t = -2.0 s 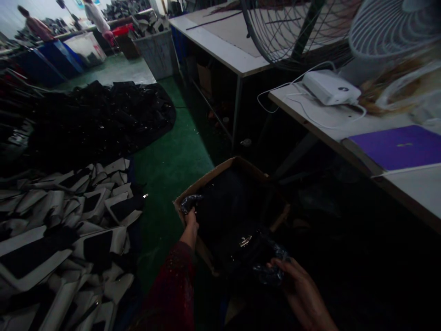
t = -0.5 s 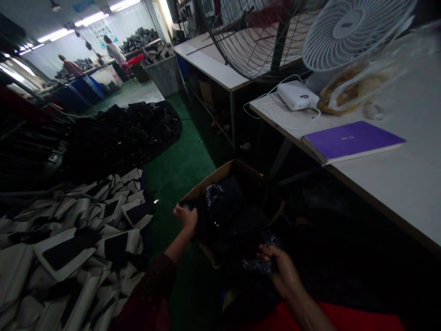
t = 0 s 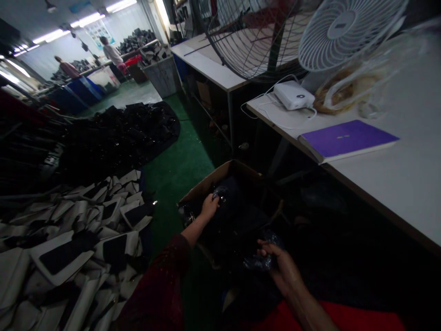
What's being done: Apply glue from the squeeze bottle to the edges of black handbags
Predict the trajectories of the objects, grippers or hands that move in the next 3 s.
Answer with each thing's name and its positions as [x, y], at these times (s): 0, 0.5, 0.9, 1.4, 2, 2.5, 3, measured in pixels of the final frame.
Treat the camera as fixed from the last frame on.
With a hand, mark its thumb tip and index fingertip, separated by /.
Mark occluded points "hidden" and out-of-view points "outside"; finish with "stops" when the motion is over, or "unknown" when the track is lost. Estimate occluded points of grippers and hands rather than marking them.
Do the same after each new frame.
bunch of black handbags: [246, 237] [240, 231] [256, 212] [262, 219] [255, 219] [256, 222] [256, 226]
black handbag with gold clasp: [193, 215] [193, 215] [193, 215] [193, 215] [193, 215] [193, 215] [203, 217]
black handbag with gold clasp: [229, 198] [233, 221] hidden hidden hidden hidden hidden
black handbag with gold clasp: hidden [223, 194] [221, 195] [227, 195] [243, 206] hidden hidden
left hand: [225, 199]/[224, 199] [258, 260]/[261, 259] [214, 204]/[212, 200] [215, 200]/[214, 202] [269, 246]/[271, 237] [221, 236]/[214, 219] [177, 216]/[174, 218]
right hand: [263, 243]/[263, 240] [257, 241]/[256, 242] [269, 238]/[269, 235] [270, 230]/[277, 229] [272, 230]/[266, 227] unknown

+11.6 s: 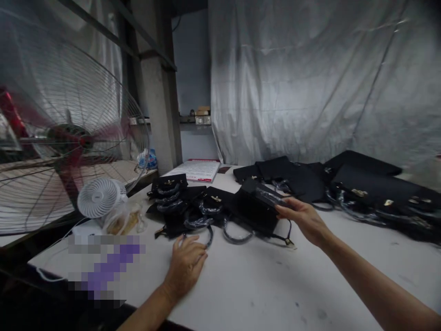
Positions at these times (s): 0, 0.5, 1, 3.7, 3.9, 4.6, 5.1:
black handbag with gold clasp: [256, 210] [362, 274] outside hidden [302, 296] [293, 297] [319, 305]
left hand: [204, 257]/[207, 259] [255, 221]/[244, 192] unknown
right hand: [276, 204]/[276, 205] outside/[405, 223] [368, 226]/[350, 205] unknown

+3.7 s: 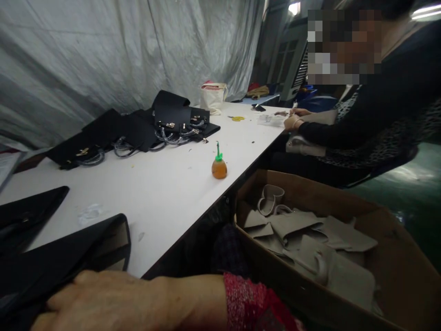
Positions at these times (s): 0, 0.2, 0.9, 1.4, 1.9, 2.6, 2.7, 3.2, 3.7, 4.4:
black handbag with gold clasp: hidden [24, 309] [14, 319] [25, 307] [7, 263] [64, 321] [89, 306] [128, 281] [133, 262] [115, 266]

